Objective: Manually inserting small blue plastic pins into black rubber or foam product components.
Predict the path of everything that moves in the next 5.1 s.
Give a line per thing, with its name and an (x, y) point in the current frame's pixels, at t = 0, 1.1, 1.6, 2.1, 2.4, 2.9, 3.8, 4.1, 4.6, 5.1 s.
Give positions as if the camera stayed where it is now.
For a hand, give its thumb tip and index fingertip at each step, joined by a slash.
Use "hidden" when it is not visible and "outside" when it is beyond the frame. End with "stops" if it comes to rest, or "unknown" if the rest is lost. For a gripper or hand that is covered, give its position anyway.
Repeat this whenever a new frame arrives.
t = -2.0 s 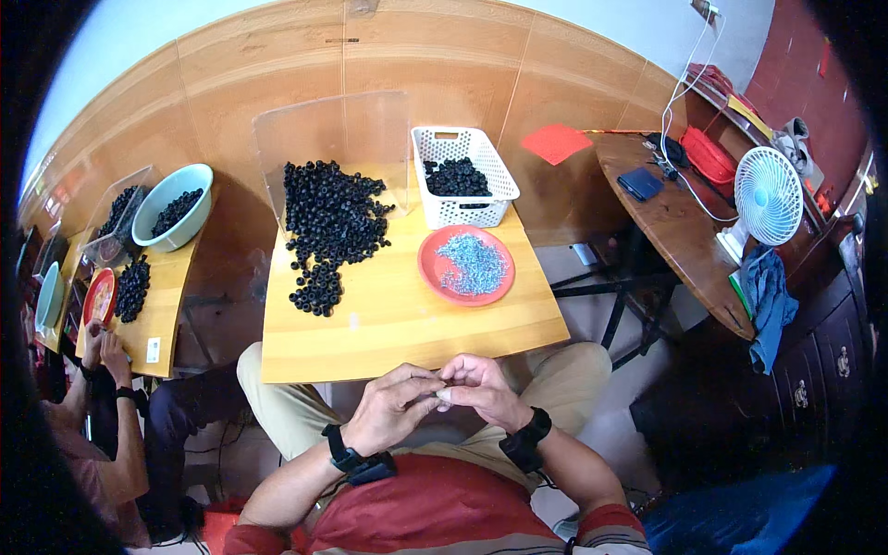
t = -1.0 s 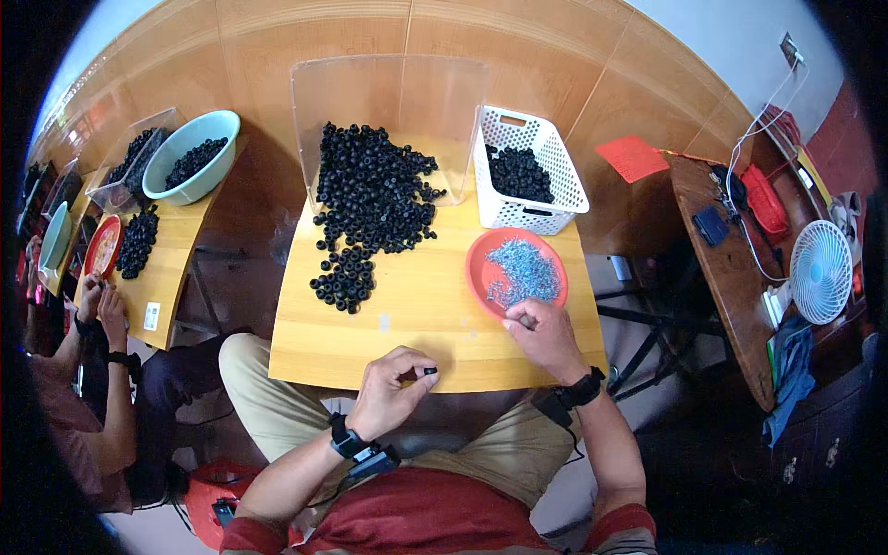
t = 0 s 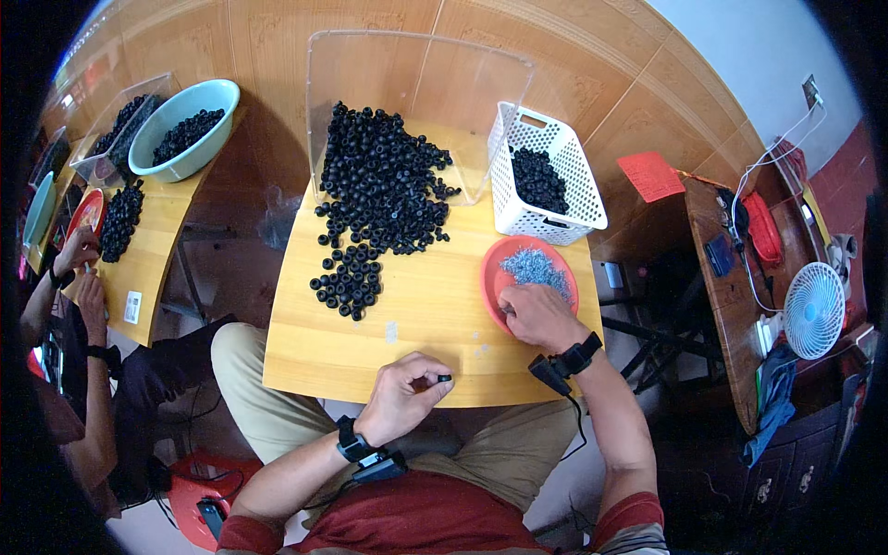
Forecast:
black ring-shaped component: (444, 377) (481, 359) hidden hidden hidden hidden hidden hidden hidden (519, 320)
left hand: (448, 383)/(447, 376) (479, 364)/(477, 362) (513, 320)/(514, 317) (516, 308)/(518, 314) (519, 310)/(517, 311) (520, 310)/(520, 309) (522, 314)/(522, 308) (513, 315)/(515, 309) (508, 311)/(504, 311) (513, 323)/(514, 316)
right hand: (513, 307)/(510, 306) (521, 315)/(520, 309) (516, 323)/(523, 310) (522, 315)/(523, 312) (533, 303)/(519, 319) (533, 304)/(519, 312) (537, 309)/(535, 306) (529, 310)/(528, 307) (519, 322)/(519, 316) (535, 320)/(525, 314)

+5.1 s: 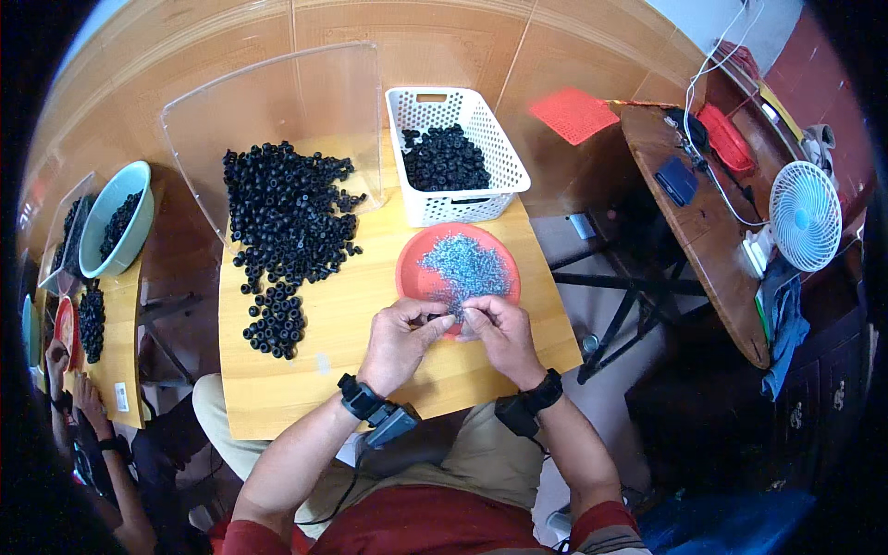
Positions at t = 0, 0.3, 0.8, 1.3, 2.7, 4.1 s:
black ring-shaped component: (452, 316) (432, 326) (414, 340) (418, 350) (361, 369) hidden
small blue pin: (459, 311) (456, 320) (437, 327) hidden hidden hidden
left hand: (446, 322)/(447, 314) (439, 334)/(438, 317) (419, 346)/(415, 336) (422, 358)/(421, 344) (367, 376)/(360, 366) (455, 432)/(456, 417)
right hand: (470, 312)/(461, 308) (465, 319)/(457, 322) (444, 326)/(438, 328) (432, 343)/(427, 345) (371, 393)/(368, 367) (466, 447)/(465, 428)

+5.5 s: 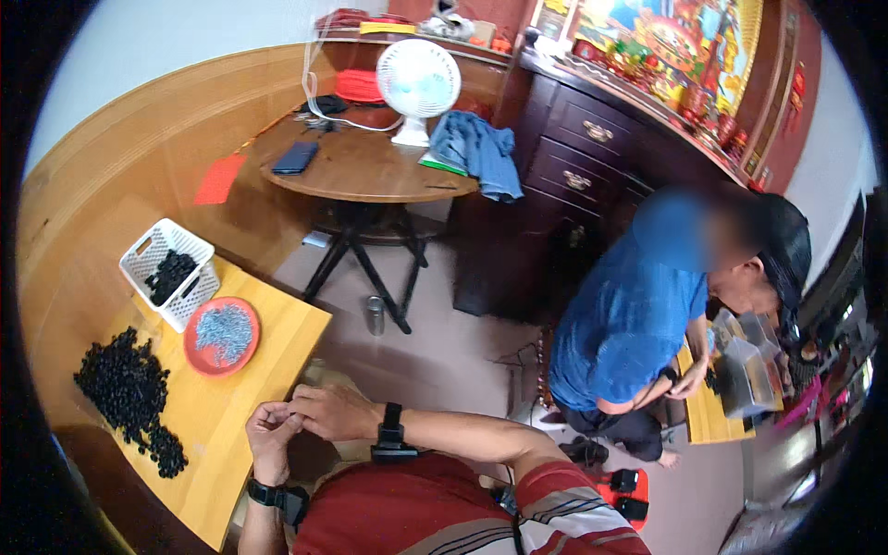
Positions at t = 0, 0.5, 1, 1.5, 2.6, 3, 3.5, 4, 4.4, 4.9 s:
black ring-shaped component: hidden (280, 430) (254, 430) (236, 434) stops
small black insert: hidden hidden hidden hidden hidden (209, 394) (227, 397) (233, 401) (235, 408) (237, 418)
left hand: (298, 417)/(289, 407) (284, 434)/(271, 434) (258, 433)/(253, 433) (241, 435)/(233, 434) stops
right hand: (303, 423)/(296, 411) (289, 433)/(268, 426) (258, 427)/(255, 426) (197, 394)/(196, 389) (183, 380)/(183, 374) (212, 398)/(207, 396) (231, 402)/(226, 399) (236, 408)/(231, 405) (237, 411)/(234, 412) (241, 421)/(238, 418)

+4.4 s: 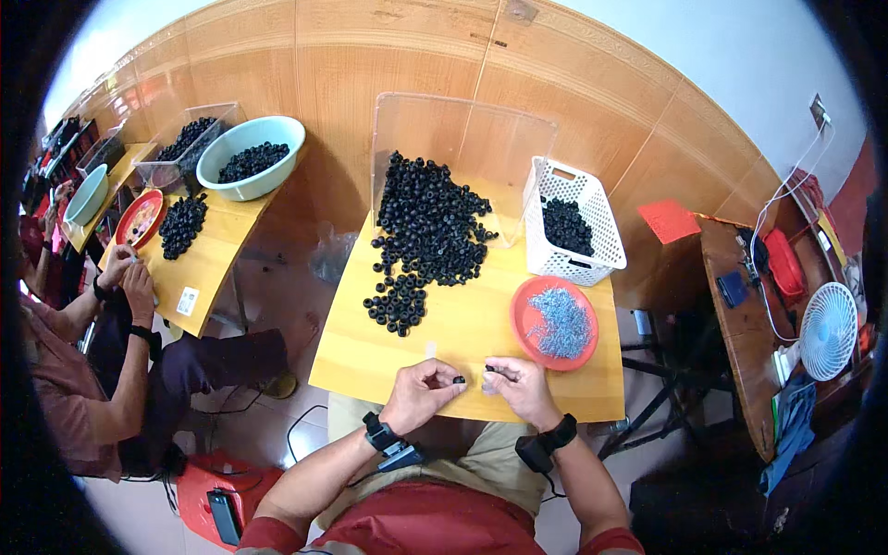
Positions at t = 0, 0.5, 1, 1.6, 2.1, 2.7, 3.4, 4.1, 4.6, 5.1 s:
small black insert: (490, 368) (480, 373) (477, 382) (473, 385) (470, 388) hidden hidden hidden hidden hidden
right hand: (489, 372)/(484, 366) (480, 379)/(480, 373) (476, 386)/(475, 382) (465, 392)/(466, 388) (469, 393)/(467, 386) (471, 390)/(471, 387) (471, 388)/(467, 386) (468, 385)/(472, 382) (463, 394)/(465, 384) (568, 254)/(576, 237)

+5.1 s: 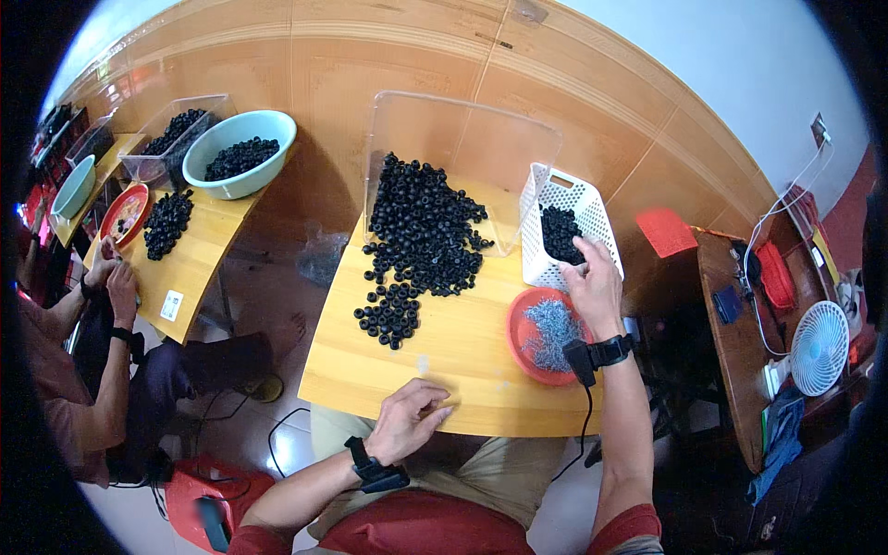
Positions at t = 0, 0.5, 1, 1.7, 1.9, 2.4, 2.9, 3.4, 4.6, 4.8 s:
black ring-shaped component: hidden hidden hidden (426, 390) (430, 392) (433, 393) (437, 392) (444, 391) hidden hidden
left hand: (447, 409)/(444, 395) (433, 409)/(431, 397) (429, 408)/(427, 398) (425, 397)/(424, 381) (431, 398)/(432, 389) (434, 398)/(434, 390) (436, 398)/(436, 390) (441, 397)/(445, 389) (538, 354)/(538, 354) (543, 355)/(540, 354)
right hand: (565, 266)/(573, 249) (426, 341)/(422, 324) (415, 351)/(416, 341) (430, 403)/(433, 392) (481, 381)/(484, 369) (529, 345)/(524, 342) (533, 350)/(529, 344) (538, 346)/(534, 343) (547, 353)/(540, 346) (551, 352)/(544, 348)

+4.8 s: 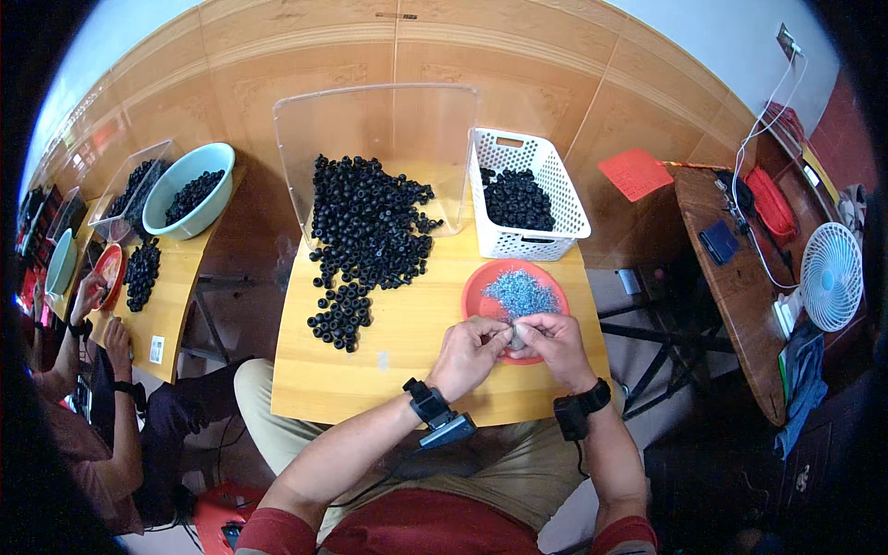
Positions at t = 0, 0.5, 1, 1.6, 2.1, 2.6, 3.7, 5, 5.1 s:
left hand: (511, 335)/(509, 332) (505, 338)/(503, 333) (507, 343)/(508, 334) (505, 343)/(504, 338) (506, 339)/(506, 345) (503, 333)/(506, 342) (505, 335)/(502, 332) (485, 358)/(494, 362) (483, 360)/(492, 365)
right hand: (521, 329)/(512, 326) (520, 325)/(514, 325) (518, 328)/(510, 343) (516, 336)/(509, 334) (515, 339)/(513, 334) (513, 342)/(514, 338) (515, 336)/(514, 331) (498, 360)/(491, 353) (496, 362)/(491, 355)

